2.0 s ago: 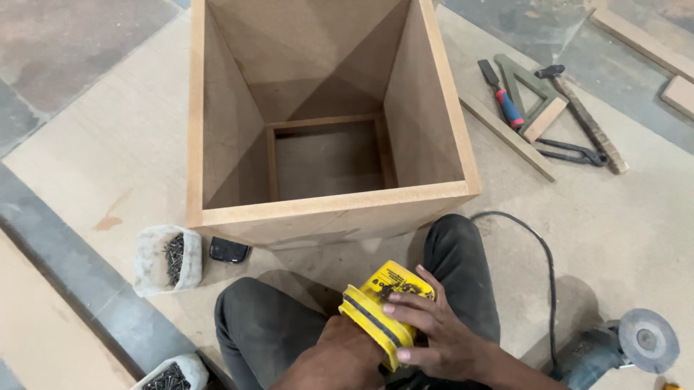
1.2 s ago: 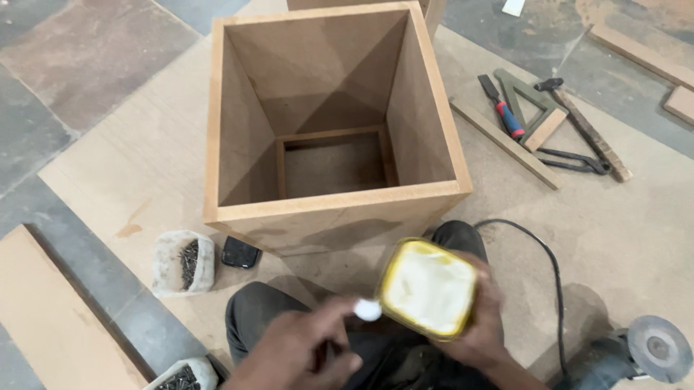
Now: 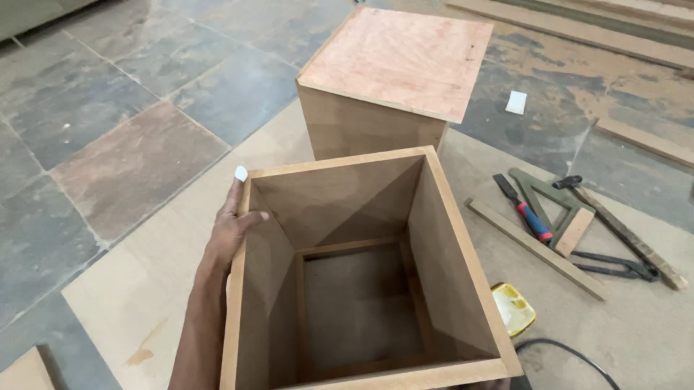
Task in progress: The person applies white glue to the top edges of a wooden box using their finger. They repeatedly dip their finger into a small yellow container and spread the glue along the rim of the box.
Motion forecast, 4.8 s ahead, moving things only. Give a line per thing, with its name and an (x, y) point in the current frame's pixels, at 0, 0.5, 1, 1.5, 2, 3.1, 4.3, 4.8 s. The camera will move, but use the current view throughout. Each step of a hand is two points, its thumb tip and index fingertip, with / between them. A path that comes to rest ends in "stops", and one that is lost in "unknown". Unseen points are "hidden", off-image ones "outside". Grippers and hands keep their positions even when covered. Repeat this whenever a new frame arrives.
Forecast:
open wooden box: (360, 276) (377, 278) (379, 274) (401, 292) (413, 285) (404, 286) (409, 314) (398, 324)
left hand: (267, 219)/(247, 178) (264, 235)/(247, 190) (279, 253)/(240, 220) (298, 263)/(264, 237) (290, 289)/(277, 247) (294, 371)/(307, 330) outside/(323, 367) outside
right hand: (492, 350)/(544, 324) (460, 363)/(525, 339) (494, 313)/(536, 283) (437, 269)/(446, 239) (404, 295)/(403, 259) (397, 303)/(394, 268) outside outside

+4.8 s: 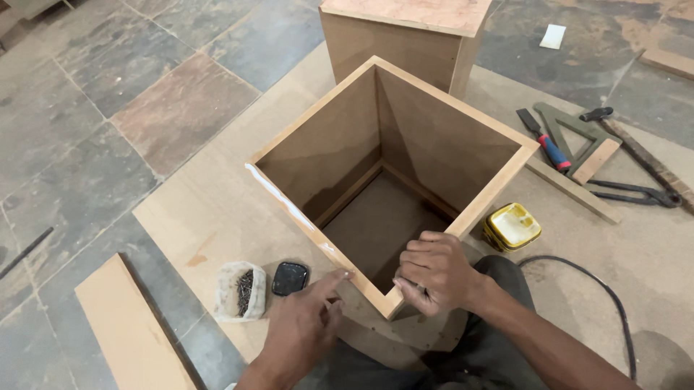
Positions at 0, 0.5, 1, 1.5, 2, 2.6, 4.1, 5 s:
left hand: (339, 308)/(348, 271) (291, 273)/(315, 227) (220, 221)/(259, 186) (287, 235)/(261, 187) (245, 194)/(248, 153) (285, 249)/(294, 202) (374, 337)/(392, 302) (293, 247)/(302, 209)
right hand: (401, 281)/(408, 278) (398, 275)/(411, 276) (407, 210)/(426, 215) (415, 202)/(433, 210) (414, 197)/(433, 205) (415, 198)/(434, 205) (420, 198)/(436, 205) (424, 195)/(442, 204)

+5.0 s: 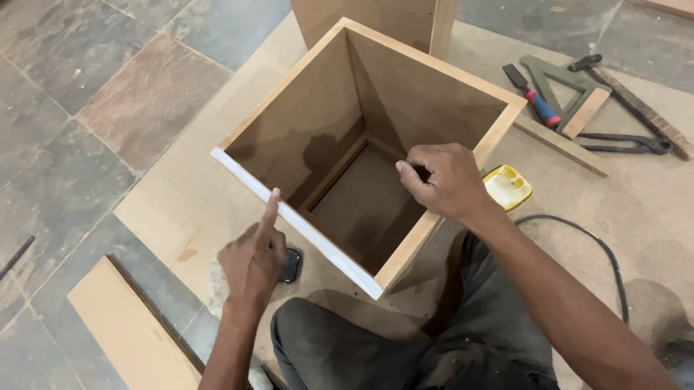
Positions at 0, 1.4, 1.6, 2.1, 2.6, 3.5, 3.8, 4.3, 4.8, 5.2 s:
open wooden box: (367, 157) (345, 135) (340, 129) stops
yellow glue container: (505, 188) (505, 188) (505, 188) (505, 188) (505, 188) (505, 188) (505, 184) (512, 221) (483, 269) (478, 274)
left hand: (272, 230)/(275, 191) (274, 268)/(193, 271) (240, 216)/(166, 205) (242, 232)/(230, 191) (232, 212)/(215, 168) (269, 240)/(262, 189) (261, 238)/(228, 195) (414, 313)/(429, 258) (434, 321)/(456, 270) (446, 342)/(467, 288)
right hand: (400, 166)/(419, 174) (446, 216)/(443, 177) (400, 263)/(389, 224) (454, 273)/(453, 258) (465, 262)/(464, 253) (540, 204)/(553, 203) (532, 201)/(523, 198) (525, 266)/(535, 246) (497, 310)/(503, 286) (496, 315)/(499, 291)

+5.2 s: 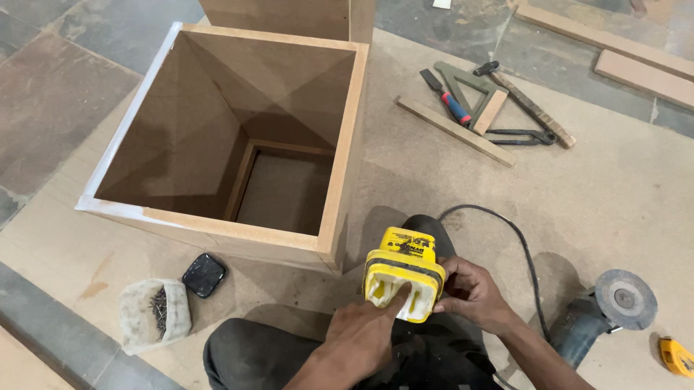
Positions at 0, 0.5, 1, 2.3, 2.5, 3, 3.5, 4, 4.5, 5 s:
yellow glue container: (404, 275) (393, 272) (416, 198) (420, 173) (416, 174) (417, 176) (422, 177) stops
left hand: (389, 342)/(406, 285) (366, 361)/(404, 321) (173, 228)/(105, 173) (139, 230)/(130, 183) (174, 237)/(160, 189) (247, 239)/(204, 190) (209, 237)/(187, 190) (294, 258)/(280, 205) (281, 264)/(277, 218) (309, 267)/(301, 211)
right hand: (434, 308)/(435, 284) (427, 298)/(428, 273) (459, 216)/(454, 206) (449, 202)/(444, 193) stops

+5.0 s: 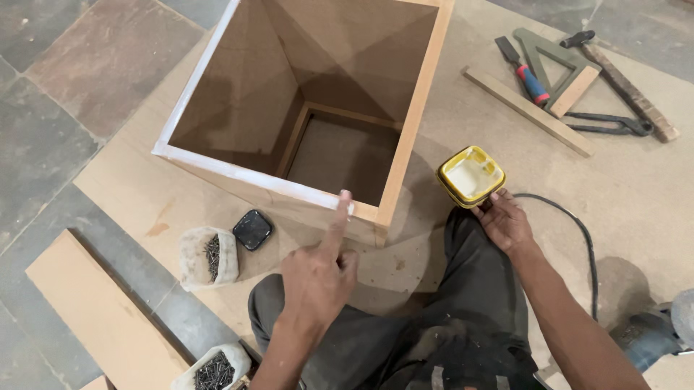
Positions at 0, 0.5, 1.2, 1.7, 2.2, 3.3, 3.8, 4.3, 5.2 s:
left hand: (339, 250)/(337, 194) (331, 247)/(326, 203) (388, 267)/(383, 215) (343, 249)/(348, 183) (355, 267)/(349, 212) (364, 284)/(361, 210) (281, 233)/(271, 177) (382, 259)/(338, 196) (361, 237)/(377, 221)

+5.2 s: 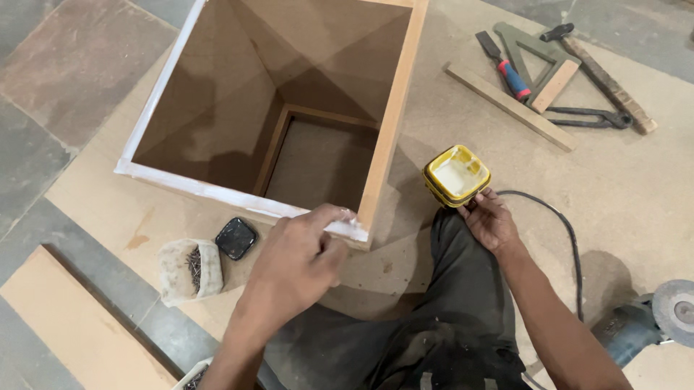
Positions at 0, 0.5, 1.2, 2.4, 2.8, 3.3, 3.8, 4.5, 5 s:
open wooden box: (282, 112) (282, 112) (282, 112) (282, 112) (282, 112) (282, 112) (272, 124) (282, 114) (285, 120)
yellow glue container: (457, 177) (456, 172) (455, 176) (462, 174) (494, 184) (460, 190) stops
left hand: (336, 246)/(353, 228) (276, 249)/(259, 202) (373, 274)/(367, 213) (170, 225)/(157, 167) (166, 233)/(143, 187) (328, 254)/(296, 208) (346, 256)/(268, 248) (191, 205)/(107, 167) (198, 204)/(150, 176)
right hand: (476, 195)/(473, 184) (478, 194)/(474, 184) (476, 195)/(472, 182) (499, 180)/(483, 178) (528, 191)/(506, 187) (427, 113)/(443, 61) (375, 151)/(383, 82) (292, 275)/(284, 209) (373, 290)/(367, 250)

